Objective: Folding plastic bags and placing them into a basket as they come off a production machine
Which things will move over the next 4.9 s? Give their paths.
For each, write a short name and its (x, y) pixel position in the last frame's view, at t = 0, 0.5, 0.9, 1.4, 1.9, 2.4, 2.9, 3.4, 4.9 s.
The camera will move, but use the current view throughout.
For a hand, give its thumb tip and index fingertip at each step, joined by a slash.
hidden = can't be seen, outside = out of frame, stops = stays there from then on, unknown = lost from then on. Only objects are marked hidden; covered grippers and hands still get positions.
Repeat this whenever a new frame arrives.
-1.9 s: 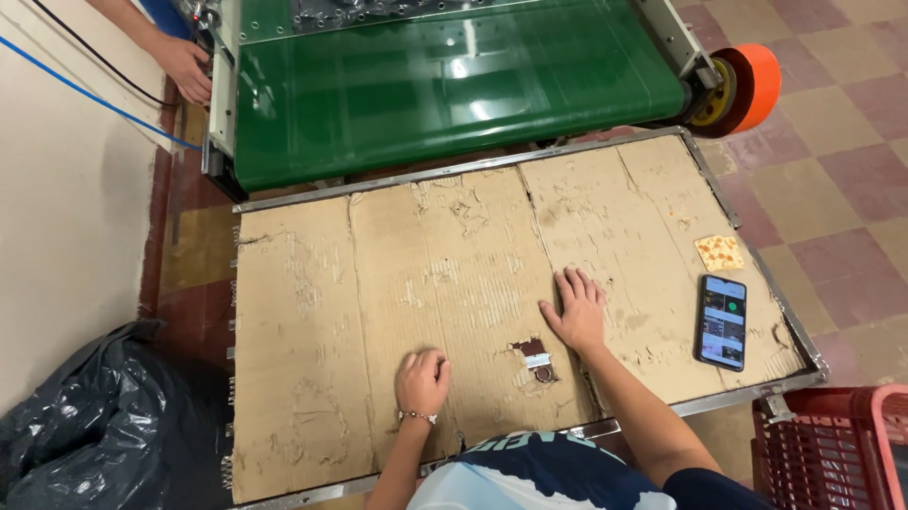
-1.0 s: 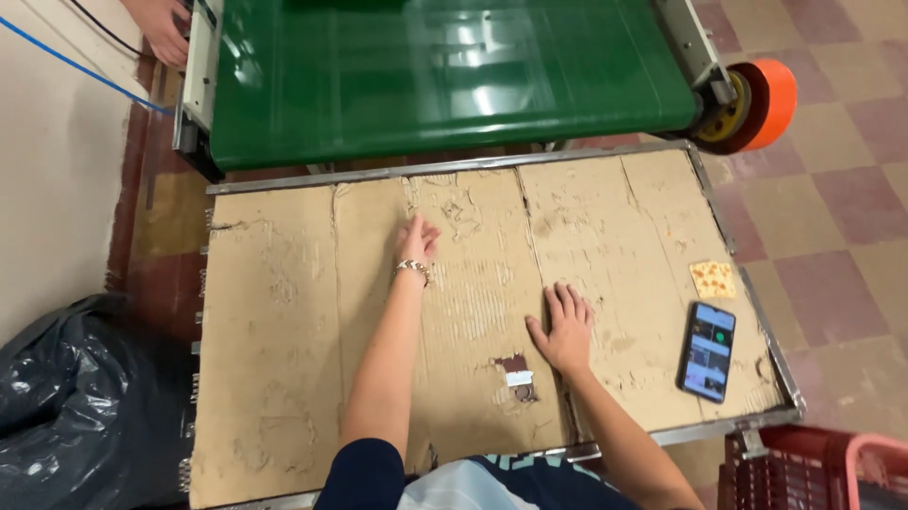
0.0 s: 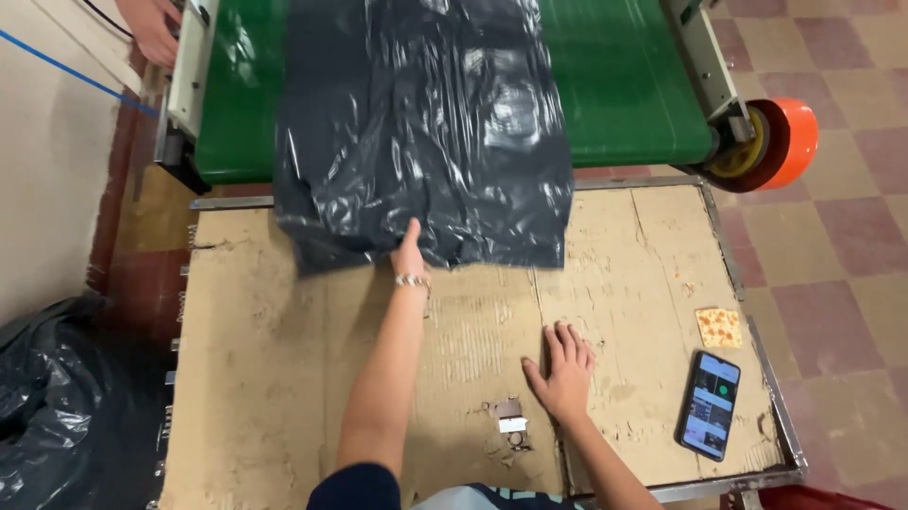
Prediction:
stack of black plastic bags: (423, 135) (395, 358) (376, 464) (408, 474) (441, 467) outside outside outside outside
left hand: (415, 220)/(407, 225) (428, 401)/(418, 411) (327, 426)/(305, 419) (332, 335)/(335, 340) (293, 366)/(280, 364) (513, 438)/(512, 399) (535, 464)/(534, 434) (470, 324)/(456, 325) (508, 364)/(504, 342)
right hand: (524, 359)/(547, 328) (598, 327)/(596, 318) (573, 370)/(589, 358) (555, 386)/(602, 365) (580, 378)/(593, 374) (563, 377)/(578, 350) (561, 387)/(571, 362) (573, 425)/(604, 422) (582, 368)/(589, 381)

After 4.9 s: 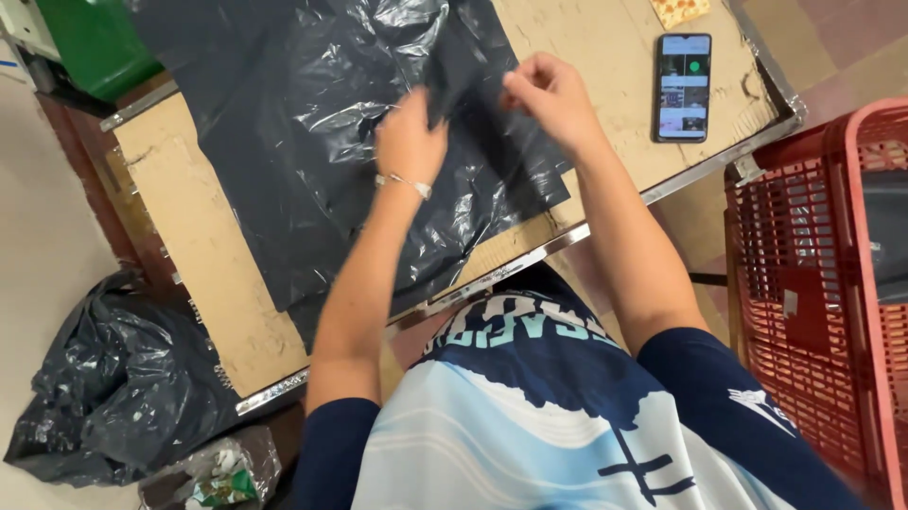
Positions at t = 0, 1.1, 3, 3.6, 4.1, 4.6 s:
stack of black plastic bags: (355, 142) (389, 169) (331, 36) (344, 4) (351, 56) (349, 68)
left hand: (442, 121)/(429, 98) (374, 124)/(391, 67) unknown
right hand: (505, 78)/(517, 88) (536, 195)/(537, 190) outside (454, 153)/(414, 122) (538, 119)/(563, 80) (506, 121)/(526, 91)

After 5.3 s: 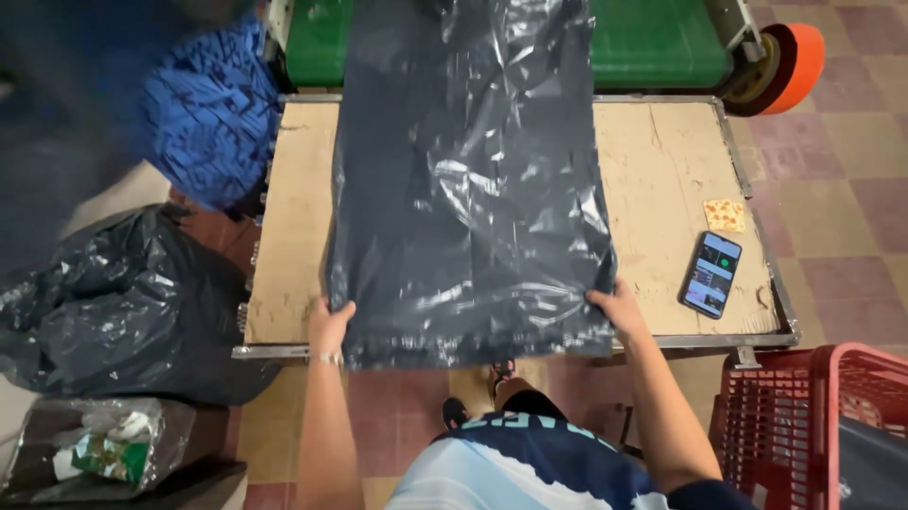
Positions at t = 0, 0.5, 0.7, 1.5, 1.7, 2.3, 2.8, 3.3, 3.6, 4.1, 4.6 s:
stack of black plastic bags: (471, 170) (482, 217) (460, 207) (463, 219) (462, 220) (468, 196) (470, 168) (465, 121) (467, 114) (468, 99) (468, 101)
left hand: (355, 302)/(338, 302) (333, 356)/(303, 356) (344, 396)/(335, 392) (391, 388)/(383, 376) (391, 339)/(388, 330) (384, 289)/(354, 268) (445, 200)/(428, 173) (436, 86)/(421, 66) (441, 71)/(423, 55) (430, 65)/(414, 42) (441, 139)/(427, 114)
right hand: (580, 293)/(591, 279) (598, 315)/(622, 290) (615, 314)/(616, 304) (587, 287)/(589, 271) (567, 266)/(582, 254) (598, 289)/(616, 272) (565, 146)/(581, 136) (516, 37)/(522, 49) (493, 42)/(495, 44) (464, 56)/(462, 30) (479, 151)/(475, 123)

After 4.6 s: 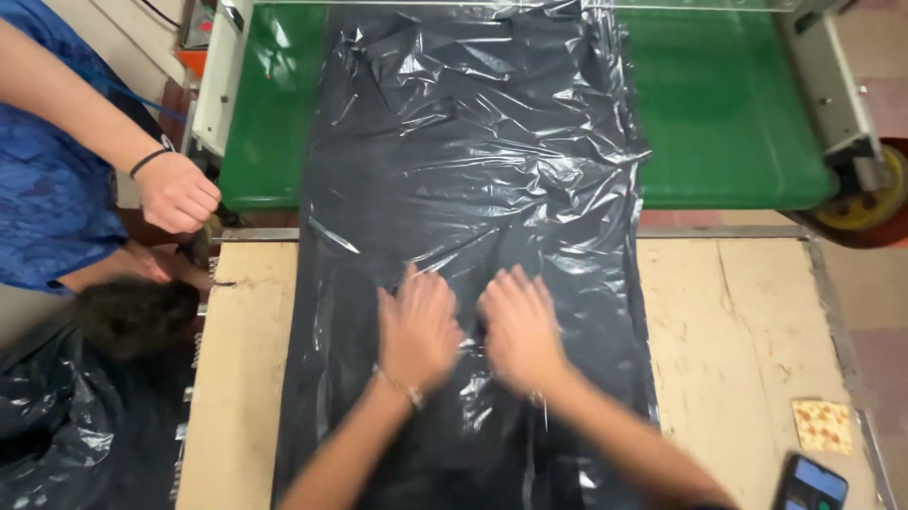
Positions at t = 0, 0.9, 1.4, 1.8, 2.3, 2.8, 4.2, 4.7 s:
stack of black plastic bags: (471, 255) (476, 423) (479, 445) outside (494, 393) (491, 334) (484, 406) (477, 374)
left hand: (432, 308)/(413, 273) (324, 505)/outside outside outside (229, 375)/(267, 344) (337, 465)/(307, 452) (474, 453)/(464, 402) (407, 308)/(385, 267)
right hand: (486, 335)/(481, 292) (619, 500)/(639, 489) outside outside (780, 357)/(712, 318) (670, 441)/(678, 441) (502, 444)/(510, 402) (558, 299)/(572, 262)

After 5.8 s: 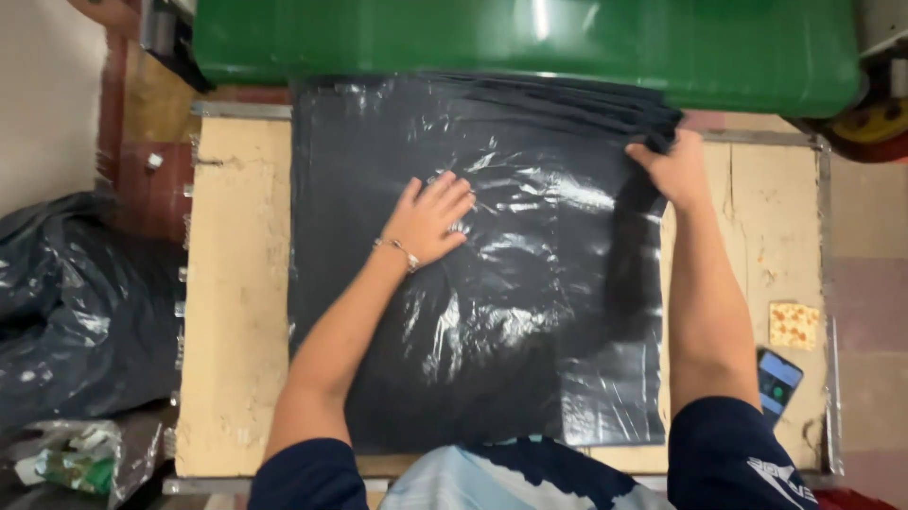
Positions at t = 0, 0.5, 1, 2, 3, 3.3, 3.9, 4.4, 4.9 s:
stack of black plastic bags: (480, 266) (471, 303) (476, 302) (481, 306) (480, 379) (481, 368) (485, 365) (476, 360) (488, 390)
left hand: (464, 238)/(473, 197) (371, 226)/(361, 200) (262, 211)/(223, 182) (310, 185)/(307, 176) (351, 410)/(349, 402) (461, 401)/(447, 352) (482, 352)/(472, 305) (397, 395)/(373, 335) (459, 433)/(451, 410)
right hand: (633, 147)/(638, 141) (628, 252)/(624, 246) (634, 247)/(628, 239) (619, 203)/(626, 191) (558, 429)/(570, 410) (465, 397)/(483, 347) (479, 336)/(490, 297) (548, 365)/(581, 326) (441, 458)/(442, 441)

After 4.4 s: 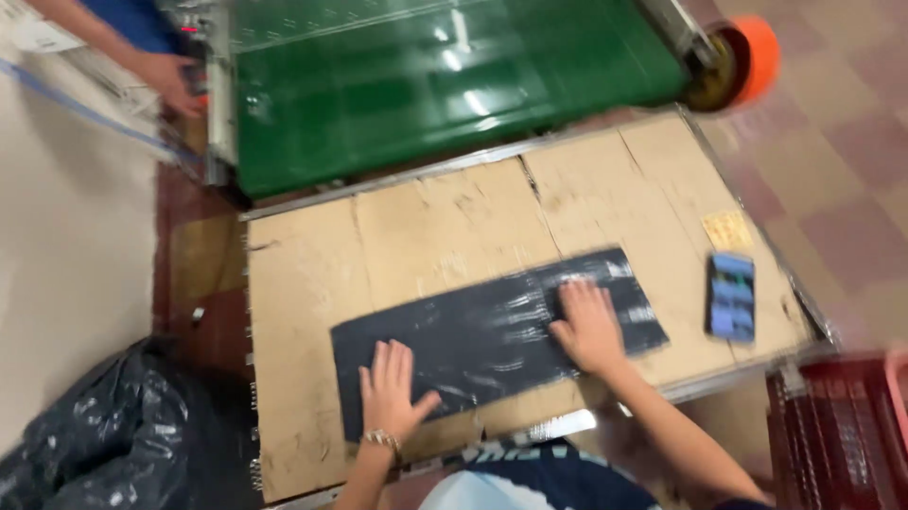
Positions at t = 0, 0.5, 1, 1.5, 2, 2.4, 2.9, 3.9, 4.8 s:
stack of black plastic bags: (494, 340) (513, 365) (545, 330) (559, 336) outside outside outside outside outside
left hand: (439, 393)/(406, 348) (501, 409)/(490, 397) (466, 324)/(457, 333) (518, 312)/(510, 300) outside outside (864, 492)/(835, 446) outside/(822, 448) outside/(866, 468)
right hand: (551, 323)/(566, 285) (493, 437)/(489, 422) (574, 380)/(561, 384) (572, 405)/(572, 399) outside outside outside outside (886, 454)/(903, 409)

